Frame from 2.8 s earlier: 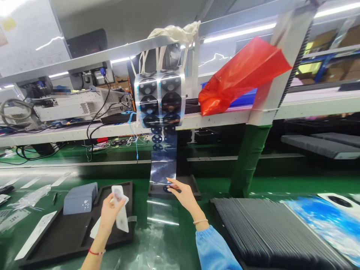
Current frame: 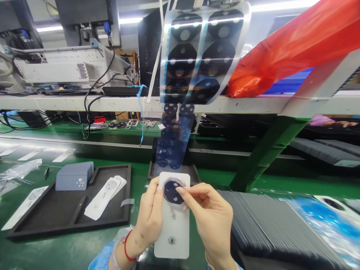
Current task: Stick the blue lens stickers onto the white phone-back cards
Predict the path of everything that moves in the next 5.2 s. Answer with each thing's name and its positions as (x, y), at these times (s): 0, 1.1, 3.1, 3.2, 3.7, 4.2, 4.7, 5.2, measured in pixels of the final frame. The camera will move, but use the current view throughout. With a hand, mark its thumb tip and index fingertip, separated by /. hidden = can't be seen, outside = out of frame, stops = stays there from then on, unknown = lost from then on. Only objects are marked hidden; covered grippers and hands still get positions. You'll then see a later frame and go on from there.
white phone-back card: (173, 216) (173, 208) (187, 209) (183, 204) (184, 210) (178, 208) (177, 208) (181, 207)
blue lens sticker: (173, 192) (174, 189) (183, 234) (195, 237) (184, 199) (180, 198) stops
left hand: (161, 184)/(170, 178) (163, 187)/(172, 181) (161, 183)/(168, 183) (160, 181)/(167, 181) (165, 194)/(179, 186) (165, 193)/(180, 186) (165, 195)/(179, 186) (170, 200)/(179, 187)
right hand: (178, 189)/(183, 194) (177, 187)/(182, 192) (183, 236)/(186, 241) (194, 227)/(201, 239) (182, 195)/(189, 203) (182, 196)/(189, 204) (181, 195)/(189, 203) (180, 194)/(186, 201)

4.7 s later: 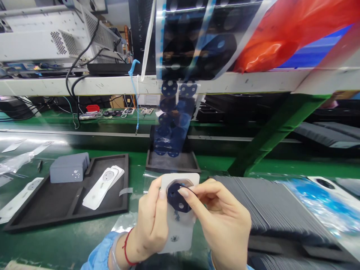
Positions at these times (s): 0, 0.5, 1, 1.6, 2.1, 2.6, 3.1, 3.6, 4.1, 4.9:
white phone-back card: (177, 214) (181, 212) (180, 209) (195, 206) (217, 205) (211, 232) stops
blue lens sticker: (179, 197) (182, 196) (181, 188) (183, 178) (196, 178) (191, 191) (191, 191) hidden hidden hidden
white phone-back card: (101, 188) (101, 188) (101, 188) (101, 188) (102, 186) (100, 187) (143, 192) (140, 184) (124, 189) (179, 218)
blue lens sticker: hidden hidden hidden hidden hidden hidden hidden (170, 172) (198, 200) (175, 189)
roll of clear film with blue lens stickers: (173, 122) (173, 122) (173, 122) (173, 122) (173, 122) (173, 122) (169, 127) (168, 125) (175, 136) (172, 122)
left hand: (163, 188)/(178, 178) (168, 193)/(178, 178) (163, 189)/(167, 177) (176, 180)/(171, 170) (118, 175)/(107, 166) (114, 169)/(111, 166) (143, 175)/(156, 157) (134, 153)/(147, 152) (114, 167)/(112, 163) (160, 181)/(164, 171)
right hand: (180, 187)/(189, 196) (179, 186)/(186, 194) (177, 180)/(203, 166) (180, 173)/(177, 172) (195, 175)/(198, 176) (175, 159)/(186, 147) (172, 163)/(168, 155) (179, 172)/(170, 176) (204, 189)/(207, 195) (178, 185)/(183, 188)

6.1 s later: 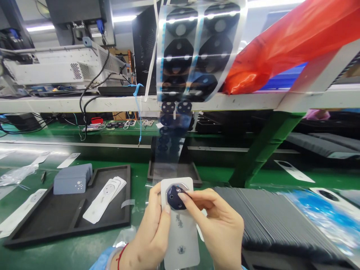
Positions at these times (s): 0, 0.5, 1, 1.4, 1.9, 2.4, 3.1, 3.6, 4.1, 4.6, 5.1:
white phone-back card: (180, 224) (177, 222) (177, 222) (178, 220) (179, 200) (183, 213) (181, 212) (205, 204) (199, 224) stops
blue lens sticker: (177, 197) (175, 198) (174, 197) (173, 196) (181, 197) (182, 199) (175, 188) (195, 188) (190, 198) stops
white phone-back card: (101, 200) (101, 200) (101, 200) (101, 200) (101, 200) (101, 200) (101, 200) (103, 199) (114, 200) (130, 200) (130, 219)
roll of clear film with blue lens stickers: (172, 135) (172, 135) (172, 135) (172, 135) (172, 135) (172, 135) (172, 135) (172, 135) (172, 135) (172, 148) (169, 161)
left hand: (168, 200)/(173, 184) (166, 201)/(171, 184) (165, 200)/(170, 183) (165, 199)/(168, 183) (170, 205)/(173, 191) (169, 199)/(169, 192) (165, 184)/(168, 184) (120, 180)/(117, 176) unknown
right hand: (182, 194)/(185, 197) (180, 196)/(183, 199) (180, 196)/(183, 198) (179, 196)/(182, 197) (177, 196)/(194, 185) (177, 193)/(178, 194) (166, 188)/(173, 181) (192, 173)/(193, 175) (172, 158)/(179, 152) (173, 172)/(173, 175) (180, 174)/(181, 186)

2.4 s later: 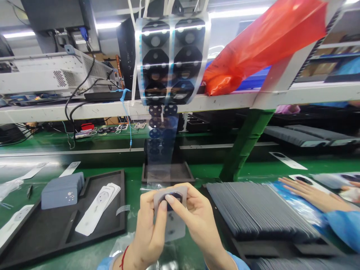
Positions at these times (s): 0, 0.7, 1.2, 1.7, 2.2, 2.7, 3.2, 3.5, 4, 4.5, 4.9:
white phone-back card: (172, 214) (169, 213) (196, 202) (189, 222) stops
blue lens sticker: (172, 200) (165, 190) (188, 187) (184, 200) stops
white phone-back card: (94, 211) (94, 211) (97, 209) (107, 208) (123, 206) (124, 226) (133, 215) (138, 209) (139, 203) (160, 217) (167, 202)
blue lens sticker: hidden hidden hidden hidden hidden hidden hidden (160, 190) (157, 199) (160, 197) (165, 188)
roll of clear film with blue lens stickers: (161, 139) (161, 139) (161, 139) (161, 139) (162, 150) (159, 162) (163, 152) (159, 146) (161, 146) (162, 141) (162, 141)
left hand: (159, 202)/(160, 194) (156, 187)/(159, 186) (114, 187)/(111, 183) unknown
right hand: (166, 194)/(168, 195) (157, 191)/(164, 183) (184, 172)/(186, 174) (164, 160)/(171, 154) (166, 173)/(167, 176) (172, 175)/(174, 187) (174, 168)/(176, 181) (162, 186)/(163, 169) (161, 196)/(159, 202) (161, 192)/(162, 187) (166, 185)/(169, 186)

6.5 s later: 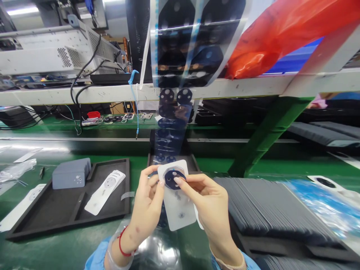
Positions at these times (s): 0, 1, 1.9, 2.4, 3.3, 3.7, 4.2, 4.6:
white phone-back card: (177, 195) (165, 196) (143, 220) (188, 224) (197, 245) stops
blue lens sticker: (174, 179) (171, 175) (169, 178) (192, 183) hidden hidden hidden hidden
roll of clear film with blue lens stickers: (172, 129) (172, 129) (172, 129) (169, 140) (168, 143) (164, 141) (168, 136) (169, 132)
left hand: (166, 177)/(159, 169) (169, 180)/(158, 167) (169, 176)/(159, 169) (152, 177)/(152, 180) (151, 189)/(148, 190) (149, 165)/(145, 177) (161, 174)/(164, 173) (164, 168)/(170, 176)
right hand: (175, 180)/(180, 181) (173, 178)/(177, 177) (168, 181)/(169, 172) (191, 174)/(190, 179) (169, 180)/(171, 179) (167, 182)/(175, 171) (168, 174)/(177, 157) (167, 174)/(161, 174)

